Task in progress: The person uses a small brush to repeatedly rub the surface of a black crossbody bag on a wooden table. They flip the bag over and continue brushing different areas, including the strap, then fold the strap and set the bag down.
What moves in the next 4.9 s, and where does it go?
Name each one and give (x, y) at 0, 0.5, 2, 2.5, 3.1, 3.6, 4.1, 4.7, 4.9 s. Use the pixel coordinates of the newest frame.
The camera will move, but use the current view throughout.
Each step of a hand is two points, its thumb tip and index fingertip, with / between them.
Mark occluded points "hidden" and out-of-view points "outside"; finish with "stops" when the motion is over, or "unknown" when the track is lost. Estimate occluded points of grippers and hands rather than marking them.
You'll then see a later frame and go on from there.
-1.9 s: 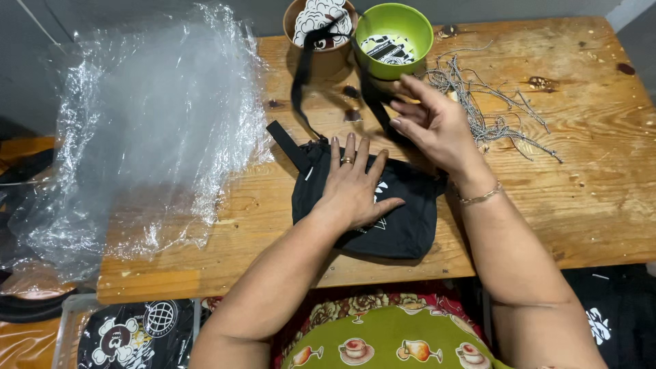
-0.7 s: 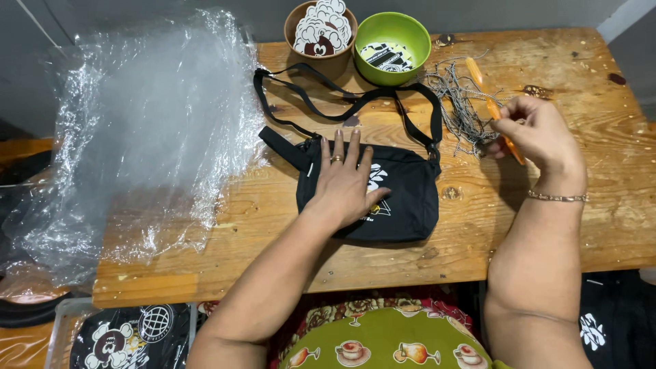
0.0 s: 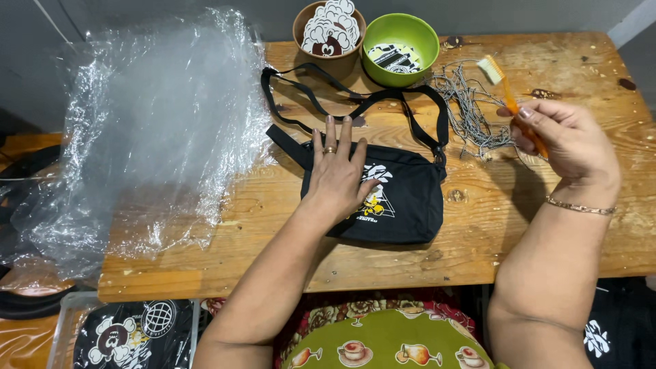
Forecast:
black crossbody bag: (374, 194) (374, 194) (382, 186) stops
orange toothbrush: (512, 106) (451, 144) (437, 157) (407, 150) (392, 151) (378, 157) (378, 158) (404, 153) (470, 129)
left hand: (378, 182)/(363, 141) (392, 204)/(358, 139) (395, 200)/(356, 131) (391, 198)/(346, 125) (389, 201)/(343, 121) (387, 200)/(345, 123) (390, 199)/(345, 126) (388, 198)/(347, 125) (388, 198)/(350, 127)
right hand: (521, 116)/(504, 115) (474, 149)/(462, 146) (453, 158)/(455, 161) (419, 150)/(428, 146) (404, 155)/(411, 149) (382, 166)/(383, 159) (386, 168)/(387, 164) (416, 154)/(426, 151) (485, 131)/(497, 134)

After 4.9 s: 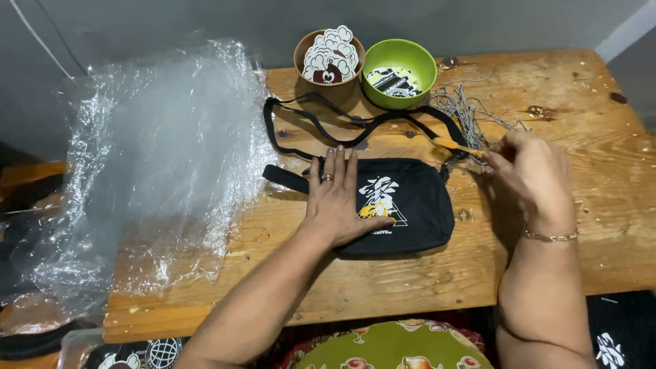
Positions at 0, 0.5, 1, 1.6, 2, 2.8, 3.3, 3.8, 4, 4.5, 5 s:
orange toothbrush: (469, 151) (457, 163) (419, 199) (448, 169) (446, 176) (384, 222) (388, 222) (425, 216) (387, 221) (381, 199) (389, 180)
left hand: (393, 222)/(352, 153) (385, 195)/(348, 151) (383, 194)/(348, 151) (383, 196)/(348, 151) (386, 196)/(349, 154) (378, 183)/(349, 155) stops
right hand: (485, 153)/(496, 154) (449, 161)/(455, 163) (429, 203)/(433, 202) (461, 171)/(472, 172) (461, 180)/(464, 174) (382, 222)/(387, 217) (397, 221)/(411, 218) (440, 216)/(447, 215) (390, 223)/(395, 218) (382, 200)/(382, 196) (400, 182)/(406, 179)

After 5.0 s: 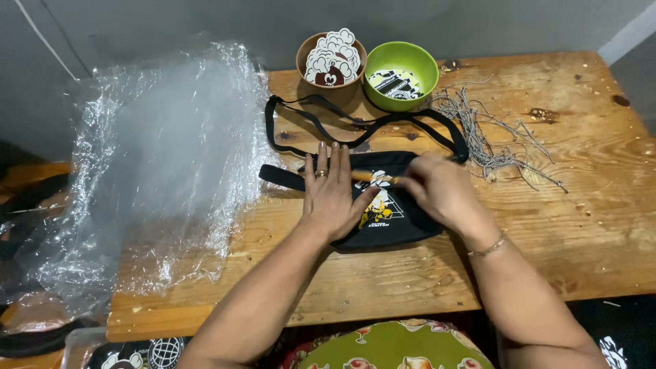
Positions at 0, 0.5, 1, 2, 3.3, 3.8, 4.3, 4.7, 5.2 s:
orange toothbrush: (391, 180) (401, 200) (405, 196) (421, 164) (400, 208) (402, 216) (388, 191) (450, 157) (372, 214)
right hand: (401, 183)/(407, 179) (406, 198)/(412, 197) (414, 195)/(418, 191) (433, 170)/(439, 169) (404, 206)/(408, 203) (415, 211)/(421, 207) (394, 193)/(402, 190) (463, 159)/(468, 161) (372, 213)/(381, 210)

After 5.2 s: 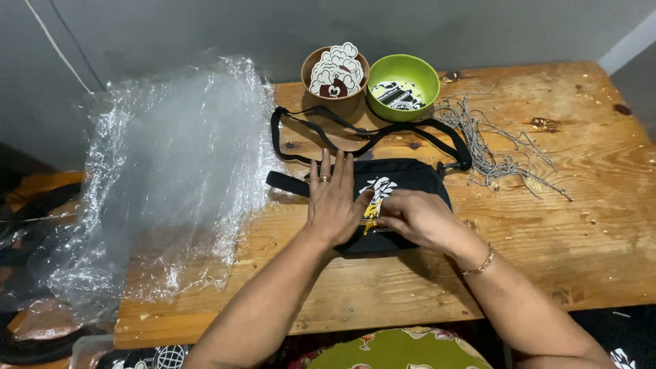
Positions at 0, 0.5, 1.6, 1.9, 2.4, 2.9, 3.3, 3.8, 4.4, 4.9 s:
orange toothbrush: (376, 222) (455, 185) (412, 174) (437, 179) (417, 171) (379, 194) (441, 213) (407, 215) (403, 207) (389, 195)
left hand: (378, 189)/(351, 157) (379, 193)/(356, 161) (381, 191)/(354, 162) (381, 190)/(353, 158) (380, 190)/(350, 157) (382, 191)/(353, 159) (380, 189)/(351, 159) (379, 190)/(352, 160) (381, 189)/(353, 161) (388, 201)/(352, 162)
right hand: (376, 221)/(385, 219) (480, 171)/(477, 178) (424, 177)/(429, 173) (453, 181)/(455, 181) (430, 174)/(433, 172) (380, 201)/(384, 196) (460, 204)/(453, 211) (425, 214)/(430, 209) (414, 204)/(417, 202) (395, 195)/(401, 193)

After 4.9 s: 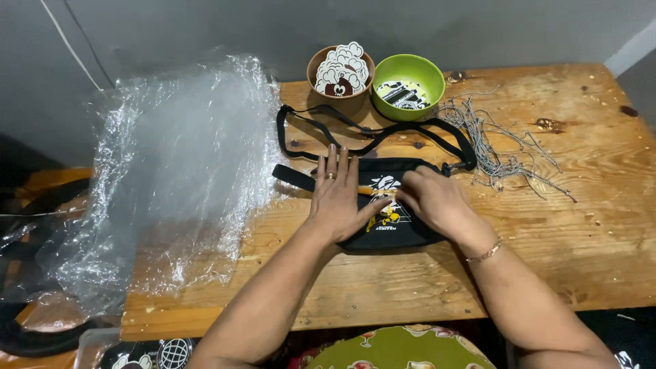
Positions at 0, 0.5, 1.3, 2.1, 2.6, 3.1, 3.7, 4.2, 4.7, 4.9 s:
black crossbody bag: (386, 204) (387, 199) (387, 201) (387, 202) (389, 203) (386, 201) (391, 192) stops
orange toothbrush: (394, 194) (407, 168) (424, 215) (399, 208) (416, 182) (435, 172) (433, 197) (428, 201) (422, 183) (442, 165)
left hand: (392, 199)/(357, 161) (341, 159)/(343, 155) (352, 168)/(343, 149) (350, 175)/(343, 150) (348, 173)/(343, 151) (353, 164)/(346, 147) (400, 237)/(373, 185) (400, 236)/(375, 181) (406, 239)/(377, 188) (400, 222)/(374, 189)
right hand: (399, 194)/(405, 192) (416, 175)/(423, 172) (437, 211)/(432, 210) (412, 204)/(414, 202) (430, 189)/(431, 185) (454, 180)/(450, 175) (453, 198)/(451, 196) (449, 201)/(445, 200) (438, 185)/(436, 182) (459, 173)/(458, 167)

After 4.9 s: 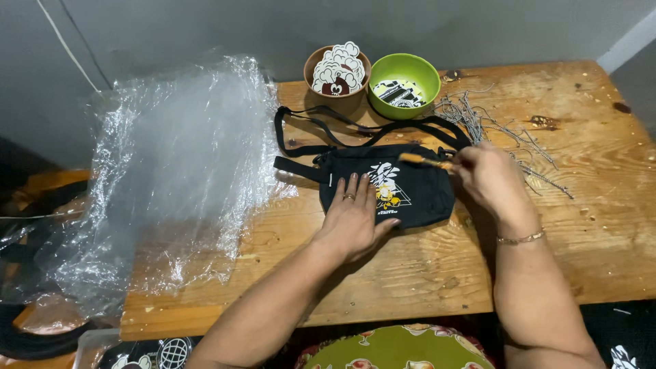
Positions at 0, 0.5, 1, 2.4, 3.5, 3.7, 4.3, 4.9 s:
black crossbody bag: (387, 189) (386, 188) (387, 190) (395, 174) (373, 157) (357, 161) (343, 164) (381, 200)
orange toothbrush: (439, 164) (372, 175) (438, 154) (458, 140) (419, 143) (422, 149) (412, 161) (440, 158)
left hand: (398, 220)/(372, 188) (410, 236)/(396, 201) (410, 236)/(401, 203) (409, 222)/(412, 194) (368, 210)/(373, 193) (347, 203)/(352, 174) (333, 197)/(339, 171) (330, 142)/(326, 155)
right hand: (455, 172)/(454, 165) (394, 180)/(385, 173) (440, 163)/(435, 156) (437, 170)/(444, 171) (407, 173)/(405, 152) (408, 172)/(412, 159) (405, 183)/(407, 157) (429, 191)/(424, 155)

